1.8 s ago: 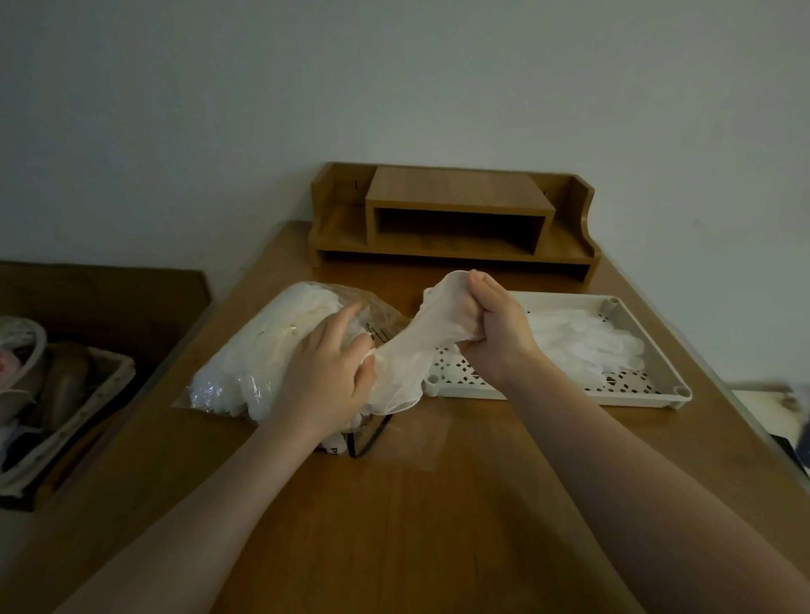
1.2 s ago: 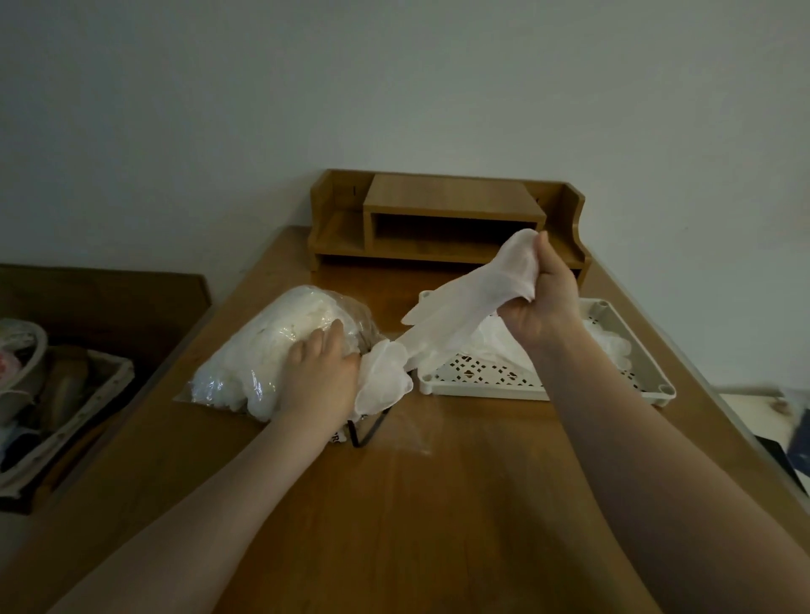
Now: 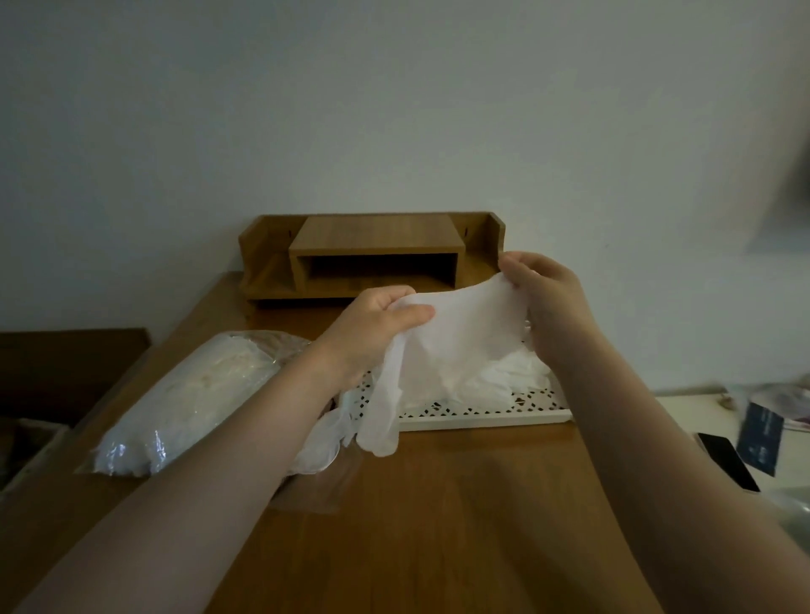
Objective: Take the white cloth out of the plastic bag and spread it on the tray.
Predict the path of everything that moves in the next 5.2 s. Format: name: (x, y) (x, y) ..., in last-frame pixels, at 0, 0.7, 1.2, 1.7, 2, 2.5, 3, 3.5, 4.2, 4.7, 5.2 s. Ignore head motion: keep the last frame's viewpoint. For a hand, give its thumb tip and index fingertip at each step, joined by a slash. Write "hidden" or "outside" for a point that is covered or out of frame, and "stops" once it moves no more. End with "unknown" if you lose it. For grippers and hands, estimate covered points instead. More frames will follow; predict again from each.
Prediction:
translucent white glove: (443, 335) (435, 324) (478, 342) (479, 361) (469, 348) (460, 355) (455, 364) (462, 373) stops
translucent white glove: (324, 443) (324, 443) (324, 443) (324, 443) (324, 443) (324, 443) (324, 443) (324, 443) (315, 444) (323, 372) (362, 345)
left hand: (435, 304)/(431, 322) (384, 289)/(421, 286) (411, 293)/(440, 334) (444, 368)/(440, 373) (421, 335)/(420, 339) (411, 318)/(406, 294) (445, 380)/(423, 340) (354, 363)/(366, 362) (310, 427)/(319, 425) (281, 399)/(298, 393) (324, 418)/(321, 416)
right hand: (500, 257)/(495, 256) (460, 301)/(451, 305) (480, 332)/(456, 352) (491, 343)/(468, 365) (506, 354)/(494, 367) (483, 350)/(492, 330) (456, 386)/(479, 338) (410, 327)/(394, 327) (325, 406)/(326, 414) (358, 331)/(347, 344) (409, 302)/(396, 302)

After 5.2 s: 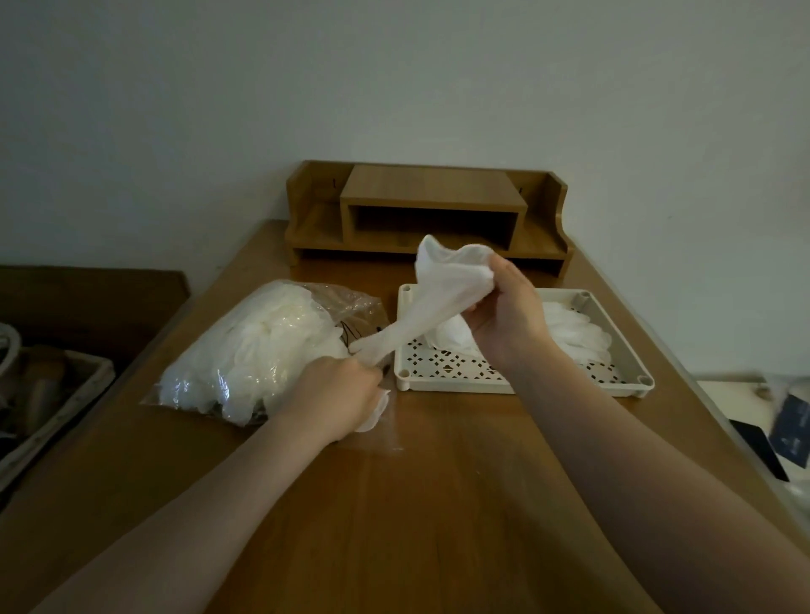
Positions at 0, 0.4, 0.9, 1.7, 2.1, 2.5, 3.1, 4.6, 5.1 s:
translucent white glove: (430, 301) (491, 295) (497, 319) (548, 317) (519, 333) (510, 337) (496, 339) (521, 341) (521, 341)
translucent white glove: (376, 408) (376, 408) (376, 408) (376, 408) (376, 408) (376, 408) (376, 408) (407, 331) (480, 294)
left hand: (383, 372)/(377, 370) (440, 303)/(446, 258) (544, 230)/(541, 252) (486, 292)/(509, 263) (472, 294)/(475, 283) (467, 320)/(455, 292) (494, 350)/(458, 303) (378, 386)/(383, 370) (389, 397)/(397, 316)
right hand: (483, 258)/(468, 258) (532, 220)/(535, 247) (576, 210)/(542, 252) (568, 292)/(554, 311) (553, 312)/(555, 316) (548, 305)/(547, 303) (509, 343)/(527, 303) (463, 282)/(448, 293) (526, 225)/(514, 228)

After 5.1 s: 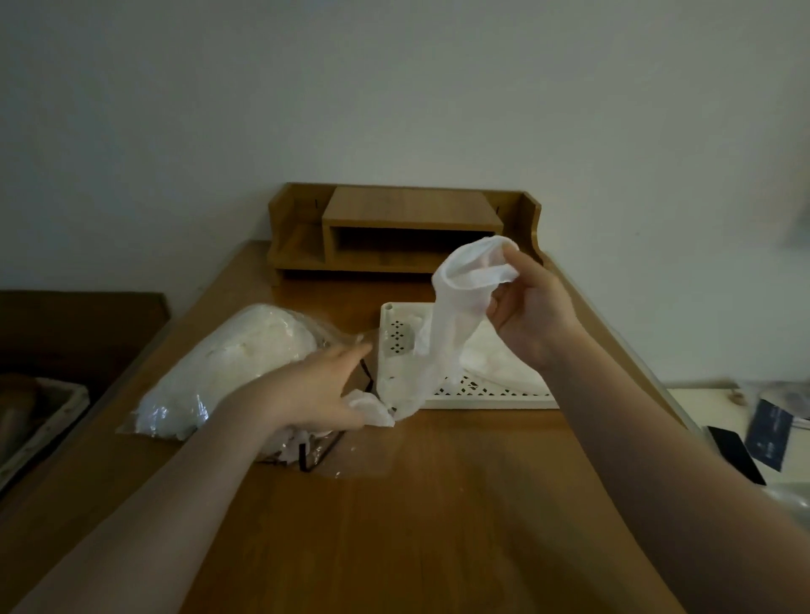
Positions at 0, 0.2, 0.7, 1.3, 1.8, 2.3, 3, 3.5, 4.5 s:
translucent white glove: (449, 317) (443, 310) (475, 314) (506, 296) (509, 342) (497, 340) (498, 338) (494, 343) (485, 339)
left hand: (372, 416)/(379, 334) (466, 318)/(441, 216) (486, 227)/(492, 233) (461, 248)/(460, 264) (457, 308)/(458, 318) (445, 298)/(435, 303) (434, 310)/(453, 305) (439, 325)/(447, 304) (483, 349)/(462, 317)
right hand: (500, 246)/(487, 249) (486, 237)/(456, 252) (481, 311)/(468, 303) (544, 281)/(539, 304) (534, 318)/(533, 329) (528, 310)/(535, 326) (515, 341)/(533, 354) (528, 340)/(529, 334) (471, 359)/(487, 317)

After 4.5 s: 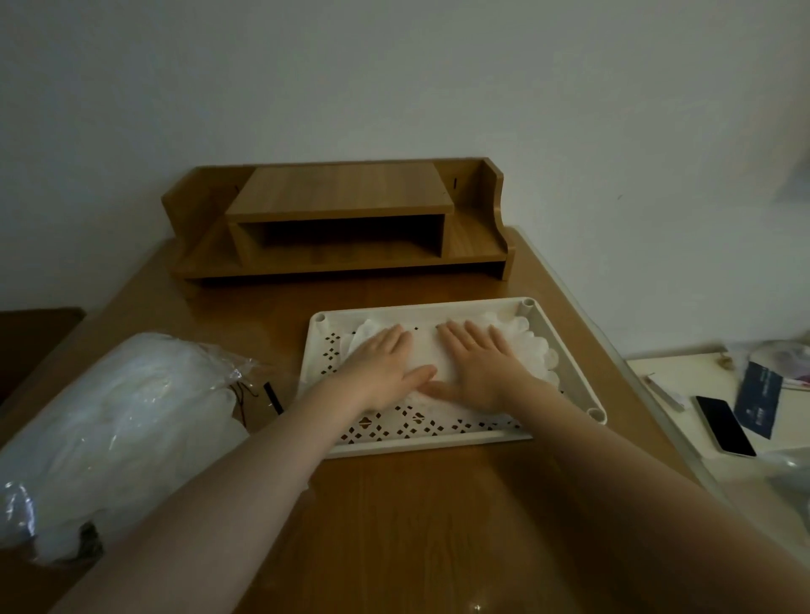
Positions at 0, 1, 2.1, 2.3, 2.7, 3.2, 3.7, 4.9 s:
translucent white glove: (430, 357) (501, 384) (501, 384) (501, 384) (501, 384) (501, 384) hidden hidden
translucent white glove: hidden (259, 487) (359, 396) (374, 415) (396, 413) (430, 362) (466, 373) (454, 367)
left hand: (431, 366)/(409, 324) (277, 443)/(281, 426) (276, 403)/(292, 347) (381, 448)/(357, 301) (414, 366)/(401, 375) (385, 292)/(398, 287) (401, 304)/(409, 296) (451, 359)/(437, 327)
right hand: (418, 379)/(439, 321) (282, 463)/(261, 457) (337, 311)/(332, 328) (349, 325)/(346, 323) (401, 328)/(383, 340) (451, 355)/(425, 347) (475, 340)/(481, 358) (482, 349)/(468, 335)

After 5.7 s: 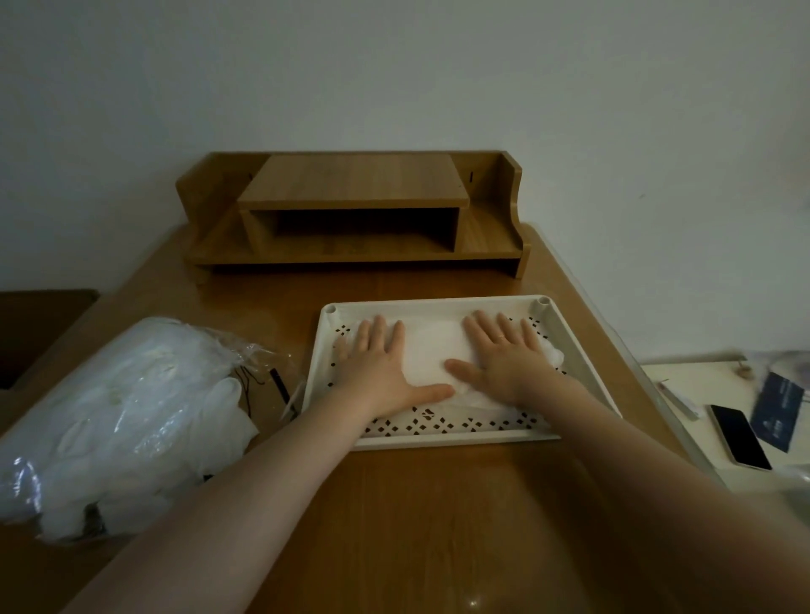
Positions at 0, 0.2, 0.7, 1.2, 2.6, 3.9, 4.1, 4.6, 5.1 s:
translucent white glove: (437, 357) (419, 357) (403, 380) (403, 380) (403, 380) hidden hidden hidden hidden
translucent white glove: hidden hidden hidden (223, 427) (338, 294) (436, 356) (433, 356) (428, 356) (443, 359)
left hand: (450, 389)/(399, 314) (422, 385)/(371, 316) (309, 319)/(345, 284) (189, 387)/(235, 343) (381, 304)/(363, 242) (348, 324)/(378, 342) (380, 326)/(389, 328) (383, 328)/(369, 288) (448, 368)/(433, 331)
right hand: (445, 359)/(465, 313) (434, 355)/(457, 310) (330, 376)/(320, 395) (220, 431)/(254, 415) (372, 234)/(353, 261) (477, 336)/(480, 338) (473, 321)/(475, 339) (466, 304)/(478, 289) (487, 352)/(445, 325)

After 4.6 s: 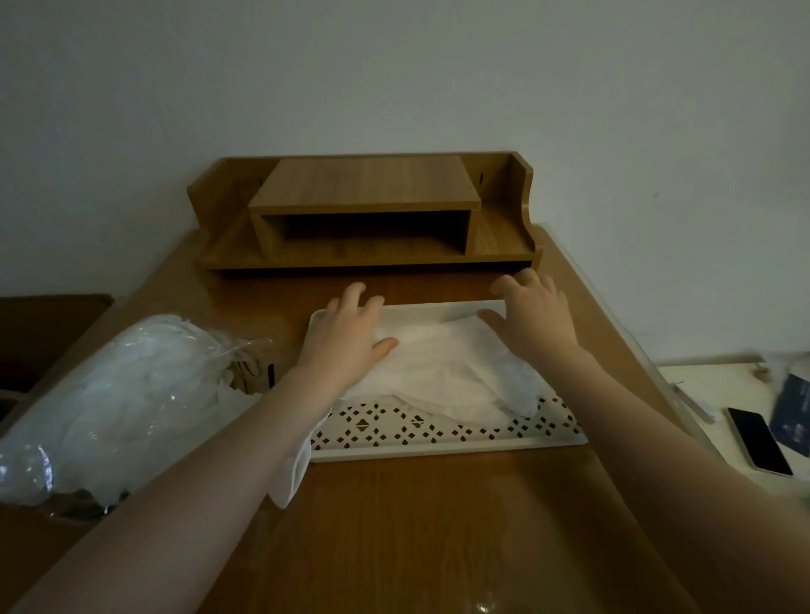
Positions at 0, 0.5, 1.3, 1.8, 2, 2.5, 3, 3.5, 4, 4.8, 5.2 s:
translucent white glove: (440, 361) (456, 364) (430, 366) (308, 475) (308, 475) (308, 475) (308, 475) (308, 475) hidden hidden hidden
translucent white glove: (291, 471) (291, 471) (291, 471) (291, 471) (264, 461) (307, 374) (423, 377) (437, 373) (478, 384) (447, 360) (436, 367)
left hand: (395, 333)/(381, 293) (461, 373)/(445, 335) (428, 393)/(383, 324) (256, 294)/(282, 282) (261, 348)/(288, 346) (269, 423)/(275, 411) (428, 335)/(394, 204) (399, 243)/(406, 234) (377, 334)/(410, 352) (379, 346)/(381, 315) (378, 355)/(366, 318)
right hand: (478, 308)/(490, 292) (500, 356)/(457, 329) (445, 379)/(489, 321) (310, 383)/(303, 377) (296, 441)/(257, 408) (377, 326)/(358, 342) (420, 253)/(402, 261) (434, 337)/(422, 345) (478, 356)/(483, 372) (487, 327)/(500, 328) (455, 339)/(458, 330)

